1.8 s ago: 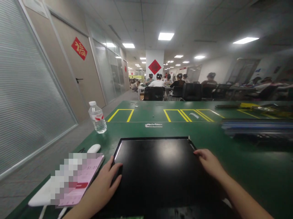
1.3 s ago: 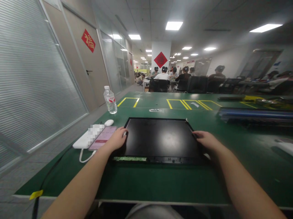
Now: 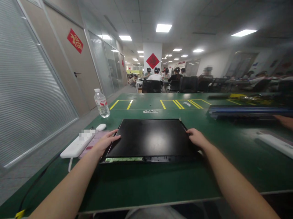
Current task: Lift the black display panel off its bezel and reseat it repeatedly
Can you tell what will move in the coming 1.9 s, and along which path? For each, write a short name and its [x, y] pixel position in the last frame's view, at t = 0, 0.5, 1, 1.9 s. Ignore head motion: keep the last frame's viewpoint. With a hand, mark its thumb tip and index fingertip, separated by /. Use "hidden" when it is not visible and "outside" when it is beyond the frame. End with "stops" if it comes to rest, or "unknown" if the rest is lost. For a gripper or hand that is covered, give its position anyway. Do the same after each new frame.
left hand: [122, 136]/[120, 130] [124, 137]/[123, 132] [126, 137]/[124, 135] [125, 134]/[123, 126]
right hand: [191, 138]/[185, 133] [191, 138]/[185, 134] [191, 138]/[185, 134] [187, 132]/[186, 129]

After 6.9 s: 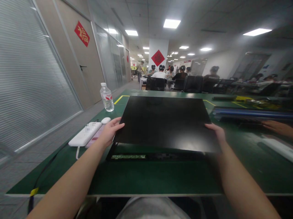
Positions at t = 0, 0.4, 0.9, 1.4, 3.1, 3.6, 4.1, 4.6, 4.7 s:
black display panel: [166, 122] [157, 123] [151, 126] [151, 126] [154, 129] stops
left hand: [127, 125]/[125, 118] [120, 122]/[120, 116] [117, 123]/[117, 118] [119, 124]/[118, 120] [123, 126]/[123, 123] [125, 128]/[124, 124] [125, 127]/[126, 123] stops
right hand: [203, 125]/[197, 120] [194, 129]/[188, 123] [191, 131]/[188, 126] [193, 130]/[190, 126] [193, 129]/[191, 129] [194, 130]/[191, 129] [194, 133]/[191, 132] [194, 137]/[190, 135] [195, 138]/[190, 135]

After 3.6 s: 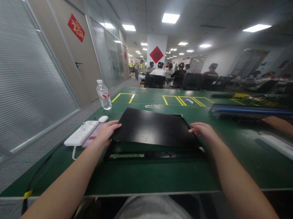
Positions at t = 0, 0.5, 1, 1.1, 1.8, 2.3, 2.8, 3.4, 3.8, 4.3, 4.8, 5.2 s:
left hand: [123, 126]/[122, 122] [123, 126]/[123, 122] [124, 126]/[125, 121] [125, 126]/[125, 121] [123, 127]/[125, 122] [123, 126]/[125, 123] [124, 127]/[125, 123] [123, 127]/[125, 122] [125, 128]/[126, 123] [126, 127]/[125, 123] [126, 130]/[126, 127] [125, 133]/[125, 132]
right hand: [192, 127]/[189, 127] [193, 130]/[190, 129] [193, 135]/[188, 132] [193, 135]/[188, 132] [194, 136]/[188, 132] [193, 136]/[188, 133] [192, 136]/[188, 132] [193, 136]/[189, 134] stops

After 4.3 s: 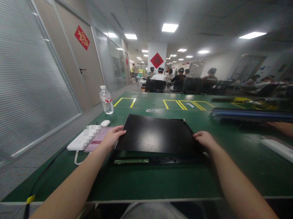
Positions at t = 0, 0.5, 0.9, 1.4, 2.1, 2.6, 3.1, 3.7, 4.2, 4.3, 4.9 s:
left hand: [127, 132]/[127, 127] [127, 135]/[127, 132] [127, 137]/[127, 137] [126, 138]/[126, 138] [126, 139]/[126, 138] [126, 139]/[126, 136] [128, 151]/[133, 137] [125, 158]/[136, 142] stops
right hand: [197, 140]/[192, 137] [197, 140]/[192, 137] [196, 140]/[192, 137] [196, 139]/[192, 137] [195, 139]/[192, 138] [196, 140]/[192, 137] [191, 135]/[187, 130] [185, 139]/[180, 137] stops

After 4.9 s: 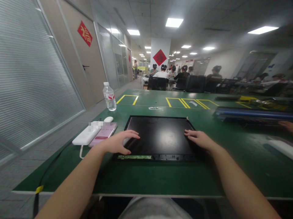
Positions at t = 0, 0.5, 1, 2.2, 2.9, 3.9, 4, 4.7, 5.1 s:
black display panel: [159, 134] [159, 134] [160, 134] [159, 134] [158, 132] [158, 132] [158, 132] [158, 128] [160, 124]
left hand: [129, 152]/[140, 139] [129, 139]/[134, 132] [124, 137]/[133, 132] [123, 137]/[132, 133] [126, 133]/[130, 123] [132, 132]/[131, 124] [131, 131]/[130, 123] [132, 128]/[132, 118] [128, 124]/[126, 113]
right hand: [187, 137]/[183, 136] [189, 135]/[185, 135] [195, 135]/[193, 131] [197, 137]/[193, 133] [197, 136]/[193, 133] [197, 137]/[192, 133] [196, 136]/[192, 133] [194, 131]/[194, 129] [196, 126]/[194, 126]

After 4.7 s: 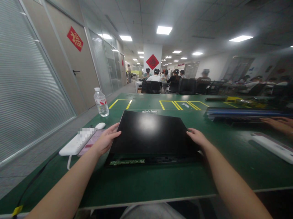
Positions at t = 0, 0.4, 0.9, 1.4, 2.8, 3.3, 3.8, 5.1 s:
black display panel: [152, 131] [153, 128] [161, 129] [193, 114] hidden hidden [187, 117] [157, 128]
left hand: [124, 133]/[124, 123] [120, 129]/[118, 118] [120, 128]/[121, 124] [126, 134]/[124, 132] [128, 143]/[130, 138] [128, 143]/[130, 138] [128, 140]/[129, 135] [118, 129]/[121, 123]
right hand: [187, 132]/[187, 130] [188, 127]/[186, 128] [197, 123]/[190, 123] [211, 122]/[210, 120] unknown

